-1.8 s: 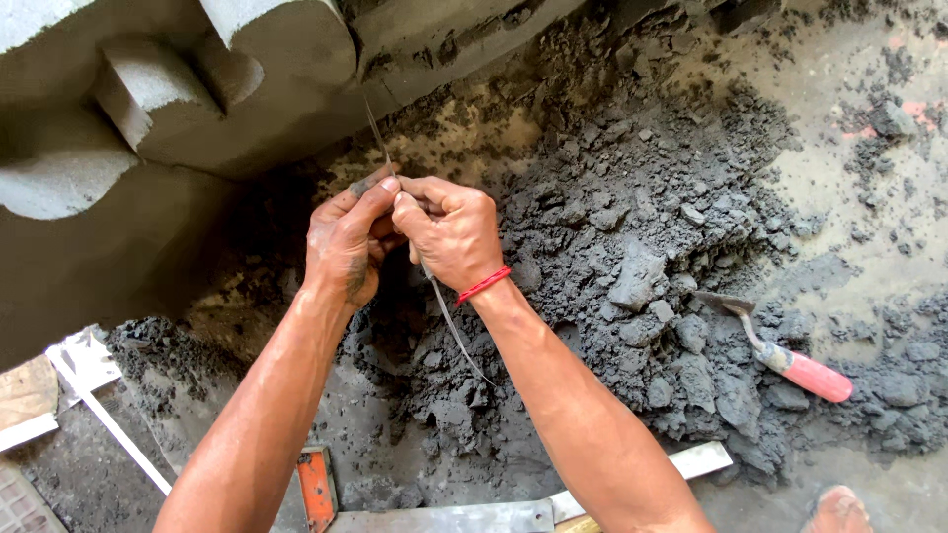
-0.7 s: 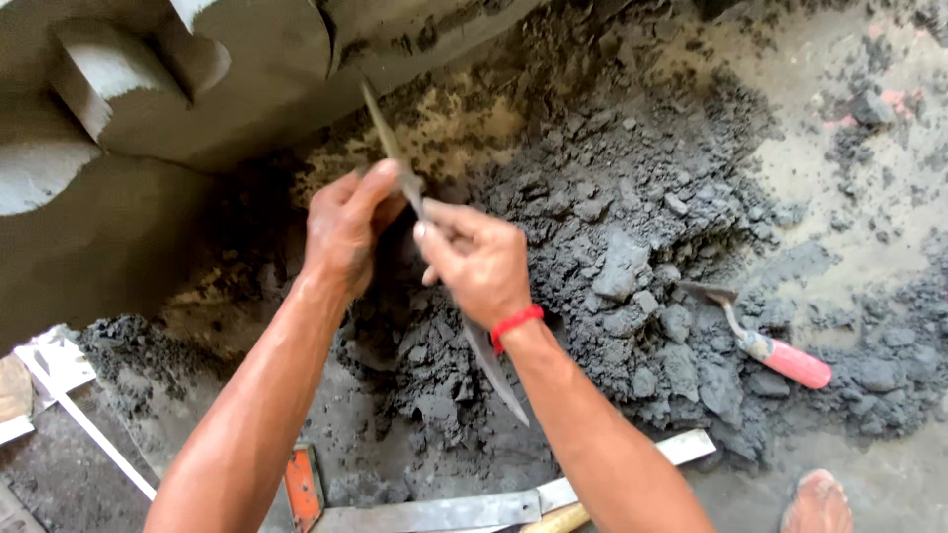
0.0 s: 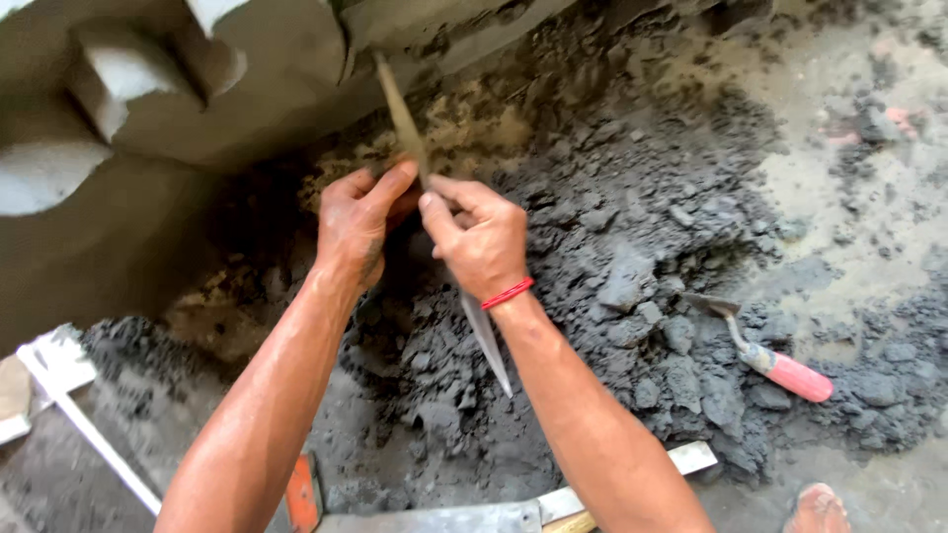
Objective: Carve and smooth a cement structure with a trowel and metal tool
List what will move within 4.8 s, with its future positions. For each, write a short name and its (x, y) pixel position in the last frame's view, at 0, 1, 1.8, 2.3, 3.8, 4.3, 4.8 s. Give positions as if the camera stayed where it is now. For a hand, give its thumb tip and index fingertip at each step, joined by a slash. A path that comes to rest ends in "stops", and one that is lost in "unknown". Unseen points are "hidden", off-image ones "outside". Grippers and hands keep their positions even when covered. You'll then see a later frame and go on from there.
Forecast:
double-ended metal carving tool: (440, 230) (417, 239) (439, 269) (510, 309) (463, 437) (486, 424) (498, 416)
small red-handled trowel: (755, 355) (755, 355) (755, 355) (755, 355) (462, 44) (439, 50) (430, 58)
left hand: (414, 171)/(402, 195) (389, 171)/(392, 177) (394, 177)/(398, 190) (446, 198)/(453, 209) (337, 439)/(355, 411) (380, 418)/(401, 399) (391, 414)/(411, 392)
right hand: (430, 200)/(430, 180) (392, 202)/(398, 188) (413, 232)/(412, 216) (509, 306)/(504, 282) (469, 58)/(464, 46) (442, 63)/(436, 40) (435, 73)/(436, 51)

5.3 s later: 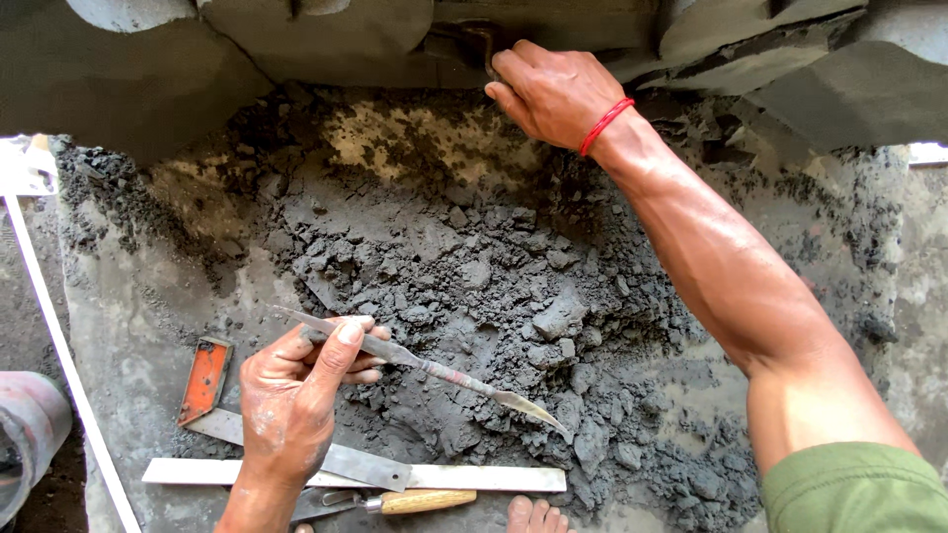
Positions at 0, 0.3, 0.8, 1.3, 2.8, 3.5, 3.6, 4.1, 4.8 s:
double-ended metal carving tool: (431, 367) (430, 371) (427, 377) (427, 379) (414, 389) (435, 468) (485, 456) (537, 418) (528, 340)
small red-handled trowel: (496, 74) (489, 71) (482, 64) (527, 69) (552, 70) (537, 351) (523, 411) (506, 458) (506, 458)
left hand: (351, 330)/(371, 324) (347, 333)/(368, 329) (347, 339)/(368, 334) (346, 344)/(367, 338) (335, 352)/(357, 346) (418, 342)/(430, 356) (484, 318)/(484, 331) (494, 164)/(457, 156) (549, 193)/(532, 203)
right hand: (490, 86)/(511, 75) (481, 84)/(509, 75) (468, 81)/(499, 74) (517, 91)/(548, 82) (535, 94)/(568, 93) (541, 409)/(561, 397) (522, 472)/(541, 455) (539, 379)/(542, 350) (525, 318)/(535, 291)

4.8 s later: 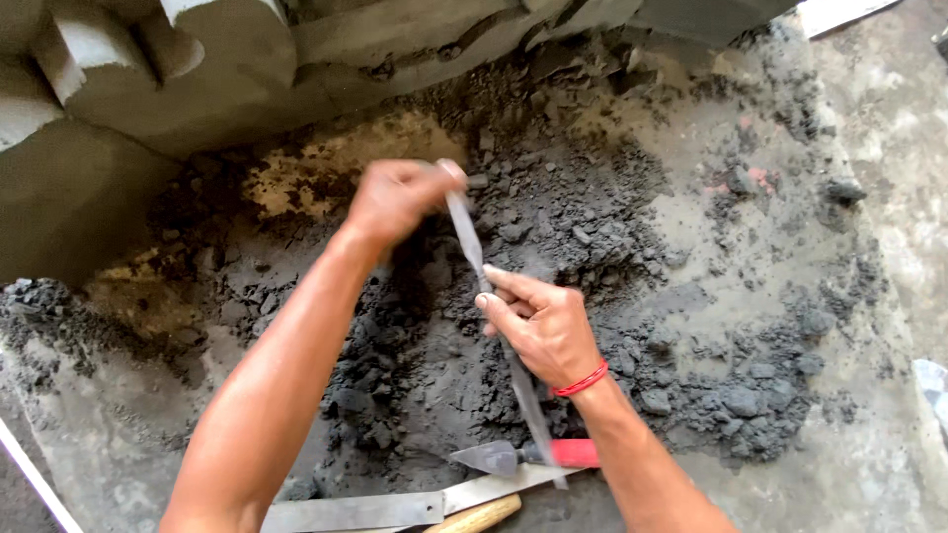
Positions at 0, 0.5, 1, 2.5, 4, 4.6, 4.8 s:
double-ended metal carving tool: (502, 323) (419, 220) (404, 204) (419, 208) (454, 193) (447, 196) (447, 198)
left hand: (467, 171)/(458, 189) (370, 152)/(361, 189) (367, 141)/(369, 174) (384, 145)/(375, 187) (423, 125)/(425, 146) (419, 127)/(422, 142) (418, 128)/(423, 138)
right hand: (490, 302)/(492, 273) (395, 200)/(394, 181) (383, 183)/(382, 165) (407, 181)/(405, 165) (437, 172)/(436, 156) (430, 172)/(428, 164) (428, 173)/(426, 164)

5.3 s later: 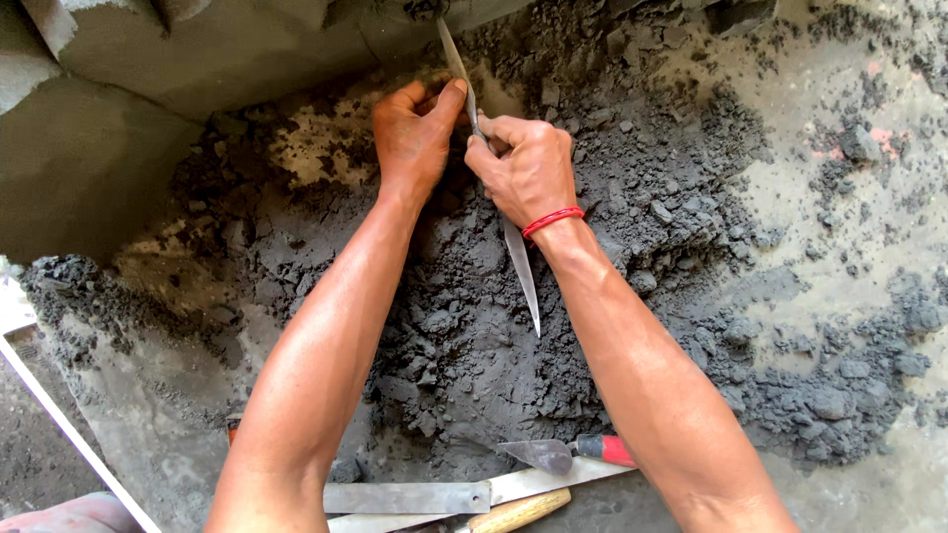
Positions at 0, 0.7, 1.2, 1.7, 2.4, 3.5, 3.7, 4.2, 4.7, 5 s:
double-ended metal carving tool: (492, 173) (479, 179) (471, 180) (464, 184) (453, 254) (434, 306) stops
small red-handled trowel: (582, 447) (582, 447) (582, 447) (582, 447) (582, 447) (619, 471) (624, 498) (590, 84) outside outside
left hand: (461, 83)/(462, 103) (448, 86)/(453, 94) (438, 87)/(442, 87) (426, 81)/(424, 101) (354, 213)/(368, 215) outside/(553, 467) (563, 515)/(561, 456) (385, 261)/(368, 237) (377, 260)/(372, 223) (379, 260)/(375, 224)
right hand: (473, 141)/(470, 131) (464, 142)/(456, 153) (460, 145)/(461, 176) (449, 150)/(447, 175) (506, 396)/(516, 372) (642, 484)/(638, 467) (645, 524)/(644, 507) (585, 154)/(604, 120) (448, 7)/outside (430, 20)/outside

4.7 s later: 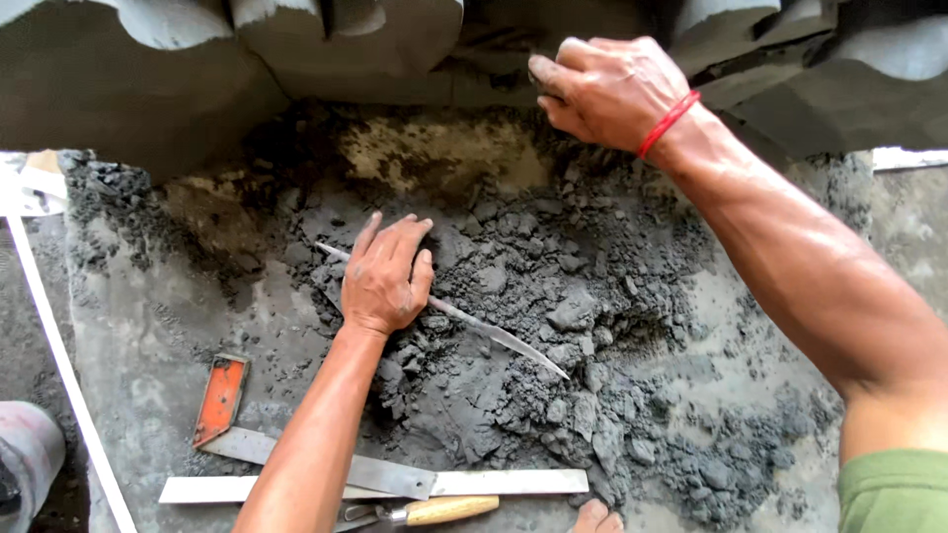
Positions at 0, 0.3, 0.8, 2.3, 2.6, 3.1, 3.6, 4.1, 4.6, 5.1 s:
small red-handled trowel: (542, 80) (526, 81) (544, 81) (545, 77) (541, 83) (536, 81) (526, 76) (522, 75) (523, 74) (546, 62)
right hand: (542, 98)/(536, 62) (525, 100)/(522, 67) (540, 104)/(542, 74) (540, 95)/(551, 73) (546, 99)/(556, 88) (547, 91)/(568, 96) (543, 88)/(570, 98) (542, 85)/(571, 99) (548, 84)/(569, 95) (569, 80)/(588, 85)

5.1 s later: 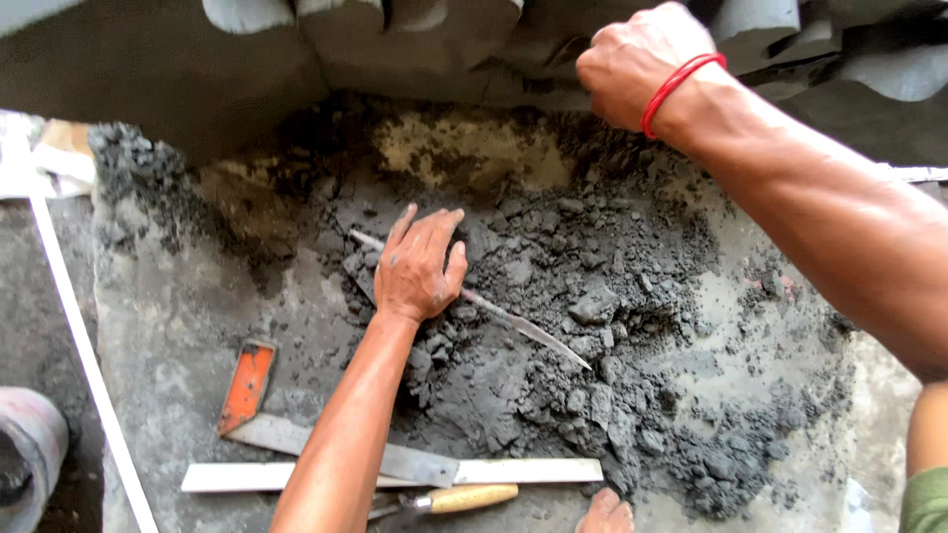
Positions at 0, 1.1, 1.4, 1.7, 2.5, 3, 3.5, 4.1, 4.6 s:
double-ended metal carving tool: (472, 296) (472, 296) (472, 296) (472, 296) (472, 296) (456, 317) (500, 337) (374, 217) (353, 185)
small red-handled trowel: (590, 64) (553, 263) (605, 104) (572, 89) (599, 142) (583, 312) (557, 415) stops
left hand: (459, 243)/(459, 212) (474, 260)/(472, 252) (475, 331)/(467, 304) (494, 367)/(483, 336) (482, 335)/(478, 298) (433, 318)/(455, 321) (458, 319)/(466, 289) (322, 130)/(349, 140) (328, 134)/(339, 131)
right hand: (608, 81)/(624, 87) (574, 277)/(580, 274) (606, 126)/(617, 116) (585, 106)/(586, 103) (614, 170)/(619, 159) (589, 353)/(596, 332) (489, 371)/(485, 323) (346, 210)/(347, 183) (322, 156)/(325, 131)

